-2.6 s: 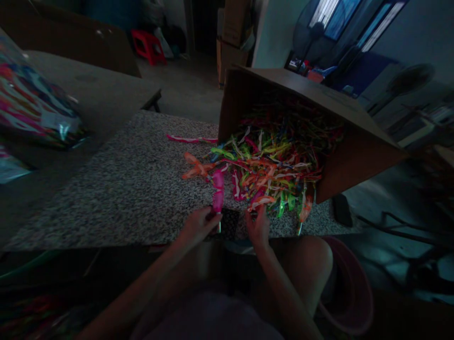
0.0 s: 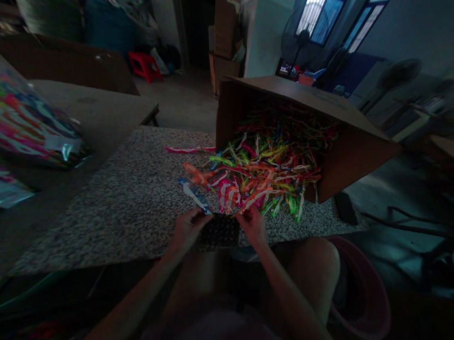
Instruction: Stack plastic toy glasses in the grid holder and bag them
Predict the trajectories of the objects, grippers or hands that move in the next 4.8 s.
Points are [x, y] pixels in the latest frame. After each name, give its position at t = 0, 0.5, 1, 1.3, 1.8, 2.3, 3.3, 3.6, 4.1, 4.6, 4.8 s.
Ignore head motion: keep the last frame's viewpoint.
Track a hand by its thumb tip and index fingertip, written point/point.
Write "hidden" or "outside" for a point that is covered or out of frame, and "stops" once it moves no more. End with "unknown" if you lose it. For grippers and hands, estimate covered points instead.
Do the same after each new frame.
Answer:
blue toy glasses: [194, 196] [185, 199] [212, 202] [213, 206] [217, 199] [217, 199] [217, 199] [217, 199] [217, 199] hidden hidden
orange toy glasses: [255, 198] [255, 204] [244, 203] [230, 197] [224, 190] stops
green toy glasses: hidden hidden [299, 203] [299, 203] [299, 203] [300, 200] [242, 239] [223, 239] [207, 210] [214, 206] [212, 203]
green toy glasses: hidden hidden hidden hidden hidden hidden [283, 237] [257, 226] [236, 201] [226, 204] [224, 202]
left hand: [210, 216]/[208, 215] [208, 216]/[209, 214] [215, 220]/[216, 219] [215, 220]/[217, 217] [220, 220]/[216, 217] [260, 234]/[252, 219] [247, 250]/[244, 227] [220, 262]/[222, 255] [212, 231]/[212, 227] [214, 231]/[213, 223] [209, 230]/[210, 223]
right hand: [237, 214]/[239, 212] [235, 216]/[238, 215] [228, 217]/[232, 214] [225, 217]/[229, 212] [305, 207]/[302, 199] [312, 205]/[308, 202] [251, 244]/[252, 244] [228, 243]/[233, 239] [224, 227]/[229, 221] [222, 227]/[225, 222] [226, 227]/[227, 220]

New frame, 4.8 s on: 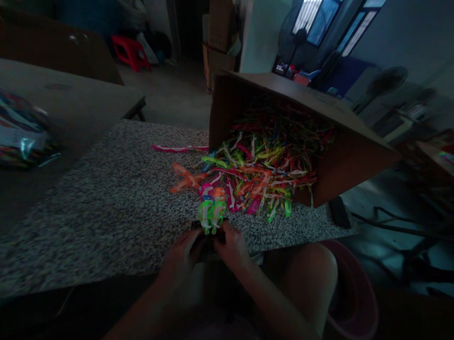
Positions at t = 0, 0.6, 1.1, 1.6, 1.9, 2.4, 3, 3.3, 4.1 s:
orange toy glasses: [184, 174] [175, 172] [165, 186] [147, 245] [187, 223] [201, 229] [206, 215] stops
orange toy glasses: hidden [251, 178] [263, 197] [254, 221] [236, 220] [221, 220] [222, 215] stops
pink toy glasses: hidden hidden hidden hidden hidden [249, 213] [243, 207] [282, 199] [175, 232]
left hand: [201, 242]/[202, 233] [192, 179]/[182, 175] [183, 199]/[177, 205] [190, 251]/[189, 248] [198, 252]/[193, 243] [203, 253]/[203, 241] [205, 246]/[197, 235] [250, 238]/[250, 220] [199, 258]/[192, 255]
right hand: [220, 237]/[221, 228] [245, 195]/[247, 200] [247, 204]/[248, 203] [227, 237]/[232, 232] [218, 239]/[223, 233] [215, 242]/[220, 232] [251, 212]/[245, 207] [291, 203]/[288, 200] [258, 210]/[260, 211]

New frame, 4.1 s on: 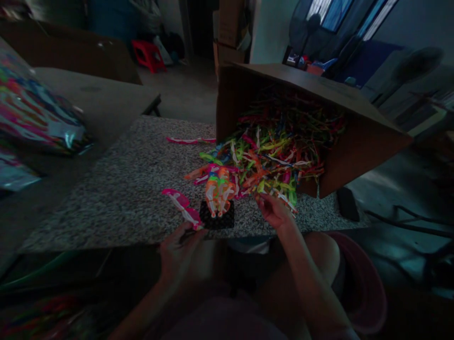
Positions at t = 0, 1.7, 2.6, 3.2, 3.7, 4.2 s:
pink toy glasses: [182, 207] [207, 208] stops
yellow toy glasses: [278, 196] [219, 207] stops
orange toy glasses: [196, 175] [195, 172] [135, 192] [133, 164] [155, 170] [185, 168]
orange toy glasses: hidden hidden [261, 187] [257, 187] [255, 178] [236, 175]
blue toy glasses: hidden hidden [186, 169] [155, 167] [148, 172] [148, 172]
left hand: [203, 232]/[198, 230] [197, 174]/[199, 169] [181, 173]/[171, 176] [157, 180]/[134, 174] [177, 204]/[172, 198] [203, 196]/[199, 195]
right hand: [259, 195]/[261, 196] [265, 199]/[255, 186] [258, 202]/[263, 199] [238, 200]/[241, 198] [236, 195]/[238, 192] [227, 202]/[227, 198]

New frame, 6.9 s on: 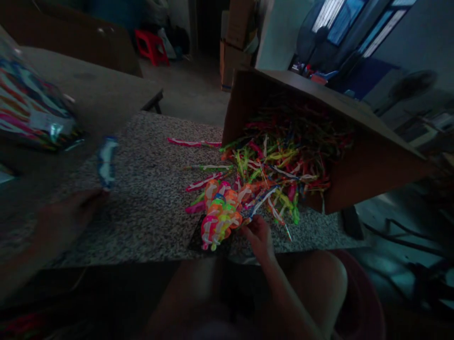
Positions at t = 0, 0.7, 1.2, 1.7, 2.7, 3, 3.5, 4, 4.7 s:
blue toy glasses: [107, 162] [200, 192] [180, 207] stops
blue toy glasses: [261, 203] [248, 202] [239, 202] [244, 199] stops
green toy glasses: [199, 197] [199, 197] [199, 197] [205, 181] [130, 193] [115, 220] [187, 240] [183, 235] [159, 232]
pink toy glasses: [206, 182] [206, 182] [206, 182] [209, 171] [267, 204] [259, 217] [266, 217] [267, 220] [235, 208]
left hand: [110, 201]/[108, 199] [199, 223]/[205, 215] [192, 230]/[196, 230] [202, 180]/[208, 182] [151, 228]/[149, 225] [164, 254]/[165, 247] [193, 243]/[198, 243] [183, 248]/[183, 244] [194, 240]/[187, 244]
right hand: [242, 226]/[246, 221] [229, 228]/[234, 220] [230, 231]/[230, 227] [222, 169]/[217, 171] [250, 227]/[254, 226] [237, 236]/[239, 233] [239, 237]/[242, 233] [242, 237]/[244, 236] [225, 236]/[227, 234]

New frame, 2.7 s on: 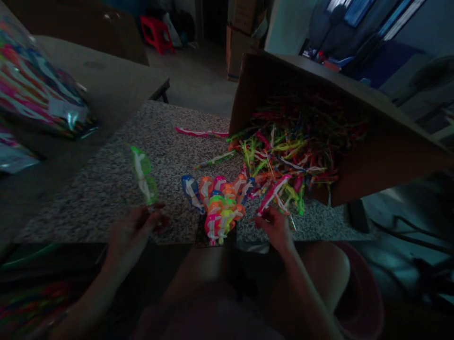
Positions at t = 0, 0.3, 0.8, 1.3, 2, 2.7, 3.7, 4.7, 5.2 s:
green toy glasses: [144, 176] [132, 198] [196, 223] [193, 217] [171, 213] [203, 199] [206, 186] stops
pink toy glasses: [273, 194] [265, 206] [272, 206] [272, 209] [241, 196] [254, 194] [236, 192] hidden hidden
green toy glasses: [220, 158] [220, 158] [220, 158] [220, 158] [220, 158] [220, 158] [220, 158] [218, 157] [207, 164]
orange toy glasses: [280, 203] [280, 203] [280, 203] [280, 203] [280, 203] [280, 203] [280, 203] [270, 201] [257, 216]
left hand: [164, 209]/[161, 208] [176, 233]/[176, 228] [202, 227]/[206, 227] [193, 230]/[193, 227] [203, 224]/[196, 227] [207, 217]/[207, 217] [209, 213]/[210, 213] [202, 163]/[201, 160] [192, 175]/[191, 169]
right hand: [256, 214]/[259, 214] [243, 222]/[245, 220] [245, 223]/[248, 220] [248, 223]/[249, 223] [231, 222]/[233, 221] [235, 220]/[234, 215] [232, 213]/[232, 210] [275, 217]/[274, 218] [260, 237]/[261, 240]

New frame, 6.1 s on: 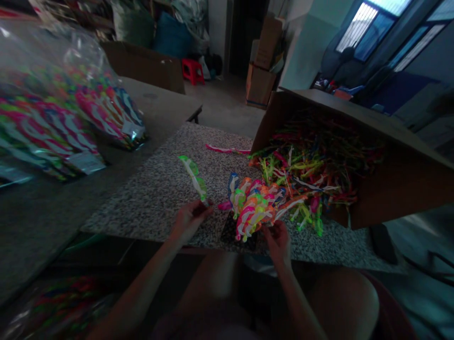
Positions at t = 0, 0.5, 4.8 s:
green toy glasses: [194, 178] [211, 198] hidden
orange toy glasses: [291, 205] [279, 205] hidden
left hand: [213, 210]/[211, 205] [229, 219]/[227, 216] unknown
right hand: [264, 226]/[270, 225] [257, 224]/[263, 223] [299, 222]/[304, 217]

